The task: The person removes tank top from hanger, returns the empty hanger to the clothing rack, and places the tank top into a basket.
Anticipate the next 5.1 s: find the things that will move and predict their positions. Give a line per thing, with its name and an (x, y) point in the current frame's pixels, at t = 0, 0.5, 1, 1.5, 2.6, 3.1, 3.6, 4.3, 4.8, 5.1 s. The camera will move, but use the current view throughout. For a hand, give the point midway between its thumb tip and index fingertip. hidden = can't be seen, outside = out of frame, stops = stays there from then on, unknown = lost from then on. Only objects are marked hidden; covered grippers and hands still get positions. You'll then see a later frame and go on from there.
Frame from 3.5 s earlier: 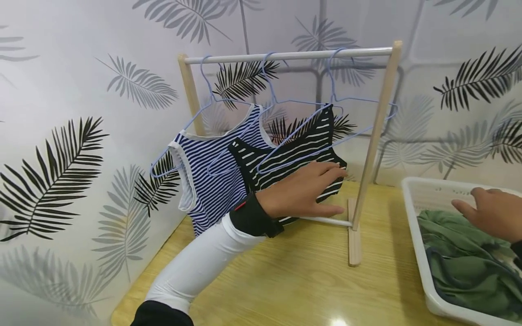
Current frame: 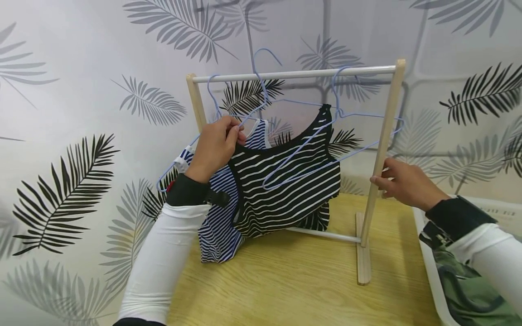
black striped tank top: (284, 183) (281, 178) (274, 176) (268, 178) (271, 189) (282, 211) (305, 239) (323, 266) (320, 274) (319, 276)
blue wire hanger: (271, 121) (265, 116) (256, 112) (250, 112) (246, 120) (265, 135) (291, 169) (316, 215) (316, 222) (317, 225)
left hand: (244, 131) (237, 125) (225, 123) (214, 124) (196, 131) (205, 144) (230, 166) (256, 200) (263, 208) (266, 210)

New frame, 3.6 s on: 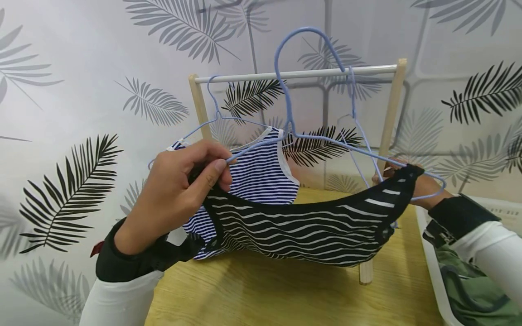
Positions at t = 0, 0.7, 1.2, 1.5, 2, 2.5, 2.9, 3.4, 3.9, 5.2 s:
black striped tank top: (303, 232) (322, 261) (320, 270) (320, 273) (319, 273) (322, 268) (324, 266) (325, 263) (326, 260) (335, 251)
blue wire hanger: (292, 168) (316, 213) (317, 220) (318, 224) (319, 221) (321, 216) (321, 214) (320, 213) (319, 213) (314, 199)
left hand: (232, 165) (257, 199) (265, 207) (267, 209) (272, 206) (276, 200) (275, 198) (273, 198) (272, 197) (266, 187)

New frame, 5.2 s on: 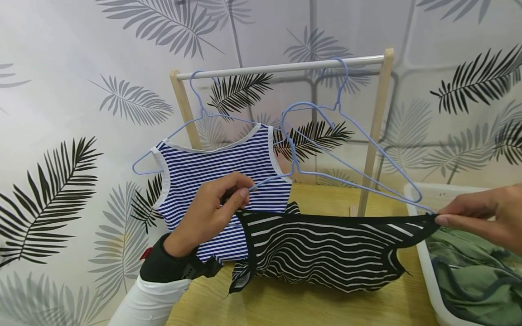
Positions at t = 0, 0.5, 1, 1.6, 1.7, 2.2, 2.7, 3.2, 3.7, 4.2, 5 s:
black striped tank top: (325, 250) (325, 253) (315, 257) (308, 258) (306, 258) (301, 259) (297, 259) (297, 259) (300, 261) (303, 263) (305, 264)
blue wire hanger: (302, 197) (302, 190) (307, 187) (315, 188) (315, 188) (319, 190) (323, 195) (323, 198) (327, 202) (333, 207) (338, 209)
left hand: (253, 187) (255, 183) (260, 182) (266, 183) (267, 183) (270, 183) (273, 186) (274, 188) (277, 189) (282, 191) (287, 192)
right hand: (426, 215) (417, 222) (403, 235) (376, 246) (371, 247) (349, 255) (339, 276) (334, 262) (359, 213) (361, 190) (367, 189)

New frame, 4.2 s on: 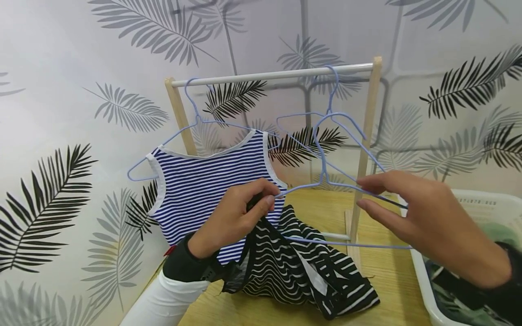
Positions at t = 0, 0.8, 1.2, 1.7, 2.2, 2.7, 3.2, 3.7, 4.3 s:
black striped tank top: (297, 267) (299, 268) (300, 266) (297, 263) (296, 262) (294, 259) (290, 258) (292, 260) (299, 269)
blue wire hanger: (326, 210) (331, 212) (336, 210) (344, 207) (357, 204) (368, 201) (379, 198) (385, 196) (385, 198)
left hand: (276, 196) (281, 196) (281, 194) (266, 196) (261, 193) (254, 192) (244, 191) (248, 195) (276, 207)
right hand: (352, 193) (358, 193) (361, 192) (370, 190) (384, 188) (395, 185) (406, 180) (412, 176) (412, 178)

